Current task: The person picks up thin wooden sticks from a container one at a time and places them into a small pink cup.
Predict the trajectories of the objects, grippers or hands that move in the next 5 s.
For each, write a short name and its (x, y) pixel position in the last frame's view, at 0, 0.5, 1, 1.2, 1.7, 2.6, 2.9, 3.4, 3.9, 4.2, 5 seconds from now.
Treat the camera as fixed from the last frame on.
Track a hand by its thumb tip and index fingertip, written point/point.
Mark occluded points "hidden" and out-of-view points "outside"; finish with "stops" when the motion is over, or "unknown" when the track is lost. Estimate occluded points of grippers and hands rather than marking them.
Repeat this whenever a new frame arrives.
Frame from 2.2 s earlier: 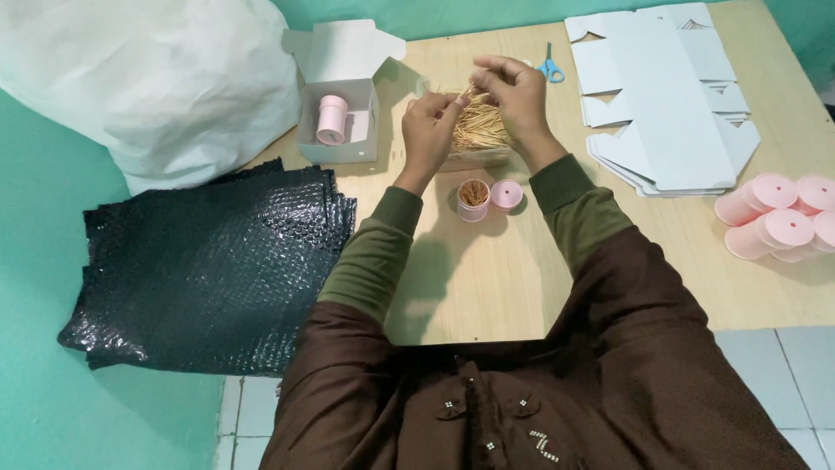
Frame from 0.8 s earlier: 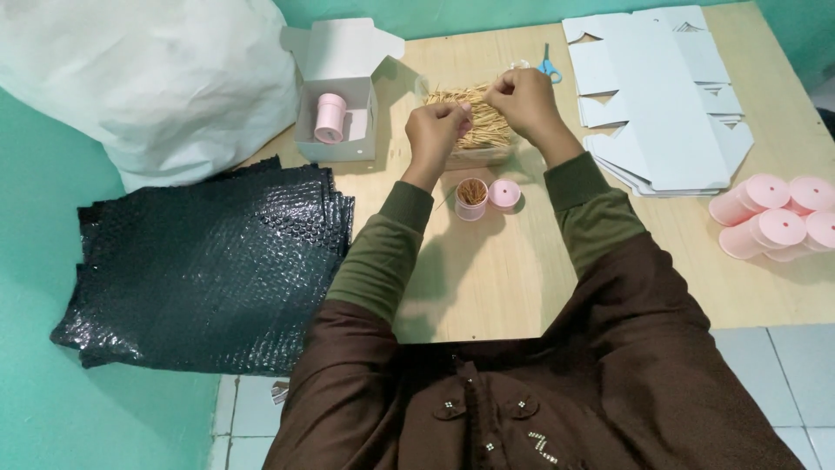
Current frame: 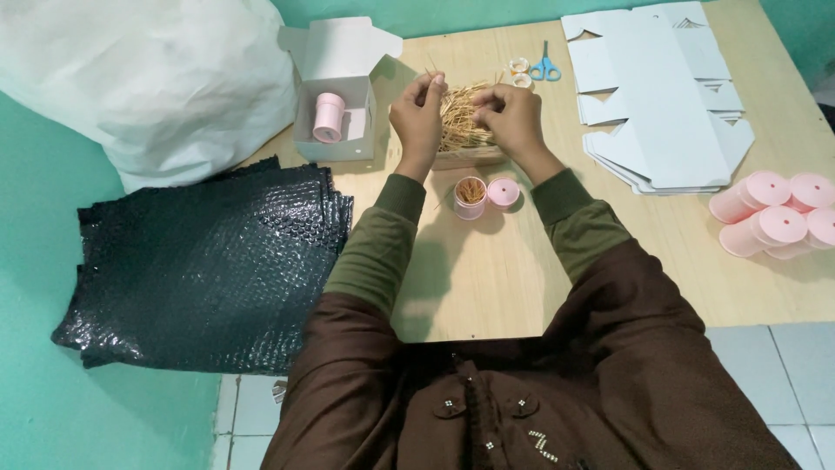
small bunch of thin wooden sticks: (432, 78) (470, 122) (471, 187) (469, 189) (466, 196) hidden hidden hidden hidden hidden hidden
small bunch of thin wooden sticks: hidden hidden hidden hidden hidden hidden hidden (472, 112) (474, 94) (468, 86) (470, 179)
left hand: (439, 78)/(442, 76) (471, 131)/(471, 126) (473, 189)/(470, 182) (471, 193)/(472, 185) (476, 216)/(471, 174) (461, 140)/(461, 131) (453, 128)/(470, 116) (470, 116)/(469, 122) (472, 103)/(473, 110) (466, 96)/(464, 94) (477, 187)/(463, 144)
right hand: (475, 111)/(472, 104) (471, 106)/(469, 86) (474, 184)/(470, 173) (471, 190)/(469, 183) (468, 198)/(468, 194) (486, 128)/(487, 129) (483, 131)/(483, 132) (485, 108)/(482, 121) (471, 72)/(470, 78) (487, 60)/(481, 58) (465, 165)/(473, 141)

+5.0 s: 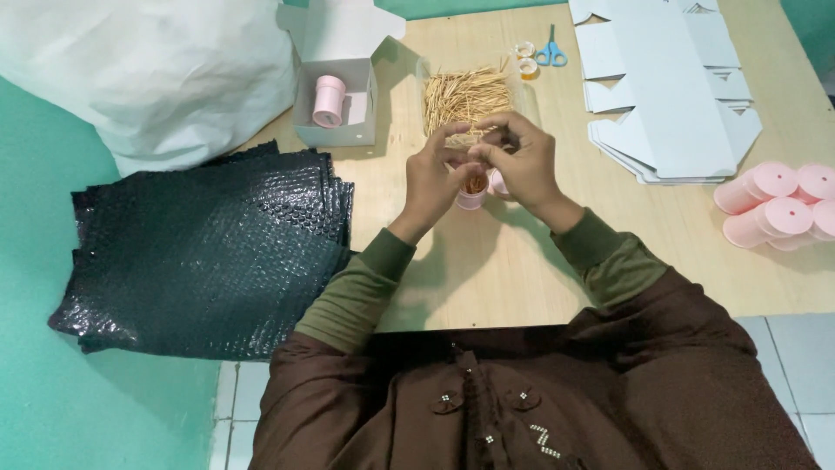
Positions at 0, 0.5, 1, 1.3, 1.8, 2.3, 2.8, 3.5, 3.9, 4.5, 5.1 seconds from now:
small bunch of thin wooden sticks: (474, 159) (469, 178) hidden hidden hidden hidden hidden hidden hidden hidden hidden
small bunch of thin wooden sticks: hidden hidden hidden hidden (473, 90) (474, 73) (474, 72) (476, 155) (476, 176) hidden hidden
left hand: (480, 168)/(467, 124) (474, 193)/(465, 131) (465, 110)/(470, 102) (467, 109)/(463, 107) (473, 97)/(474, 95) (470, 87)/(467, 83) (476, 80)/(475, 80) (484, 160)/(464, 103) (473, 180)/(468, 127) (454, 132)/(461, 120) (467, 116)/(466, 115)
right hand: (469, 145)/(477, 121) (470, 172)/(474, 172) (474, 104)/(476, 102) (484, 111)/(487, 108) (479, 90)/(481, 97) (481, 59)/(480, 51) (478, 58)/(473, 52) (473, 149)/(472, 130) (480, 167)/(477, 162) (477, 136)/(484, 126) (486, 120)/(491, 109)

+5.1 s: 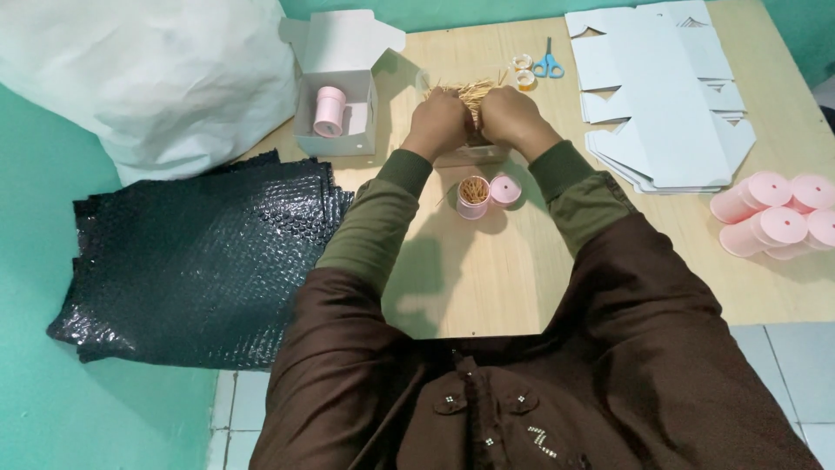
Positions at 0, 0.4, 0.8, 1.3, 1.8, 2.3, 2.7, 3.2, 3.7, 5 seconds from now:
small bunch of thin wooden sticks: hidden (474, 108) (469, 103) (471, 92) (467, 83) (466, 83) (460, 88) (471, 86) (470, 94) (470, 188)
left hand: (467, 129)/(466, 127) (478, 116)/(473, 113) (464, 104)/(468, 114) (468, 108)/(458, 122) (465, 99)/(461, 93) (470, 92)/(468, 107) (455, 99)/(449, 97) (475, 102)/(474, 96) (480, 99)/(479, 97) (476, 202)/(474, 171)
right hand: (486, 133)/(491, 121) (484, 114)/(488, 119) (475, 104)/(475, 101) (478, 82)/(476, 80) (481, 58)/(480, 64) (479, 69)/(478, 50) (473, 75)/(477, 68) (476, 72)/(470, 65) (473, 86)/(469, 84) (476, 186)/(474, 181)

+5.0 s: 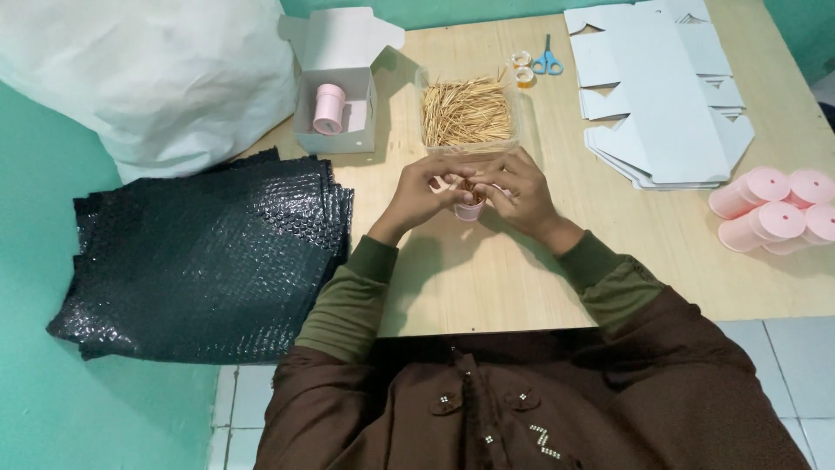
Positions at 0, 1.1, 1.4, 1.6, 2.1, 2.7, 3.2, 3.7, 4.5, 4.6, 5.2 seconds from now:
small bunch of thin wooden sticks: hidden hidden hidden hidden hidden hidden (474, 106) (474, 100) (479, 87) (478, 87) (472, 83)
left hand: (473, 199)/(471, 169) (481, 189)/(479, 175) (470, 191)/(466, 188) (475, 167)/(468, 166) (459, 114)/(465, 114) (463, 117)/(458, 127) (467, 106)/(463, 121) (474, 105)/(464, 125) (479, 105)/(476, 91) (478, 105)/(476, 89) (477, 92)/(479, 96)
right hand: (474, 184)/(471, 178) (477, 184)/(479, 174) (479, 174)/(483, 163) (481, 143)/(484, 134) (484, 117)/(480, 127) (490, 124)/(490, 127) (480, 110)/(482, 114) (473, 103)/(483, 94) (475, 88)/(474, 75) (477, 86)/(475, 71) (474, 75)/(470, 66)

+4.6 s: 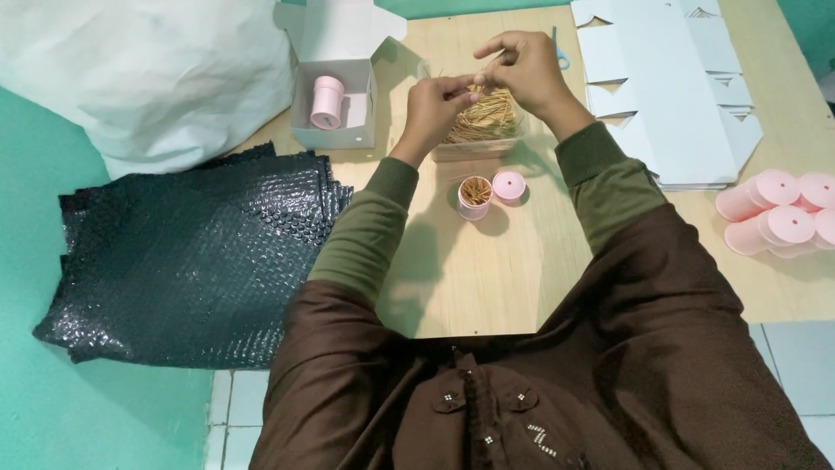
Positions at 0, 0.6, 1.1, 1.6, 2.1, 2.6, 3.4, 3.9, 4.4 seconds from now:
small bunch of thin wooden sticks: (480, 77) (474, 72) (482, 135) (476, 177) (467, 184) hidden hidden hidden hidden
small bunch of thin wooden sticks: hidden hidden hidden hidden hidden hidden (477, 106) (474, 99) (474, 86)
left hand: (480, 96)/(477, 79) (479, 82)/(480, 86) (484, 143)/(483, 135) (479, 182)/(464, 147) (465, 169)/(463, 158) (480, 120)/(461, 132) (476, 108)/(466, 126) (473, 101)/(473, 106) (474, 95)/(474, 89)
right hand: (479, 76)/(477, 59) (476, 64)/(472, 55) (480, 128)/(480, 111) (475, 170)/(477, 147) (470, 180)/(470, 173) (495, 121)/(488, 129) (483, 106)/(486, 113) (472, 93)/(478, 85) (478, 65)/(474, 54)

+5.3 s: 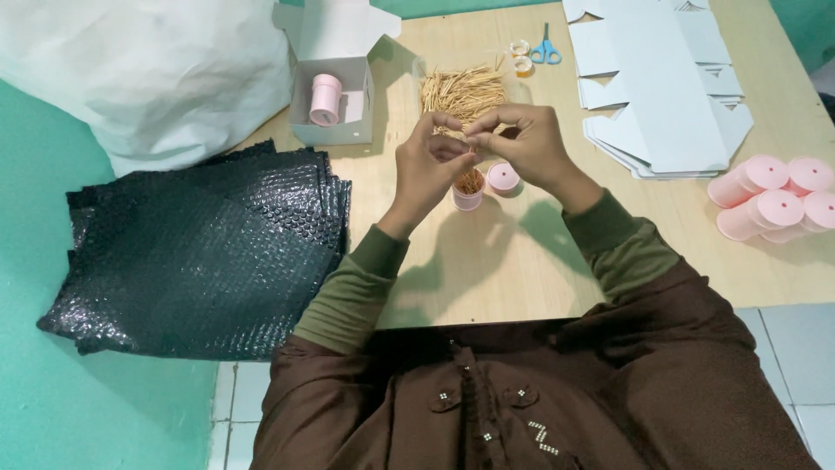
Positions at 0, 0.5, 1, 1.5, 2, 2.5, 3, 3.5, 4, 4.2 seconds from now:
small bunch of thin wooden sticks: (471, 148) (460, 179) hidden hidden hidden hidden hidden hidden hidden hidden
small bunch of thin wooden sticks: hidden hidden hidden hidden hidden hidden (466, 106) (466, 96) (440, 87) (449, 87)
left hand: (478, 158)/(460, 123) (430, 165)/(433, 150) (446, 171)/(442, 171) (388, 154)/(389, 160) (448, 125)/(451, 128) (451, 126)/(457, 118) (467, 108)/(448, 125) (472, 106)/(466, 89) (452, 93)/(416, 42) (457, 91)/(421, 43)
right hand: (467, 139)/(467, 126) (461, 178)/(461, 175) (474, 156)/(479, 145) (493, 117)/(497, 106) (485, 124)/(476, 128) (476, 130)/(480, 126) (474, 107)/(474, 112) (468, 93)/(469, 95) (483, 80)/(485, 82) (466, 86)/(462, 79)

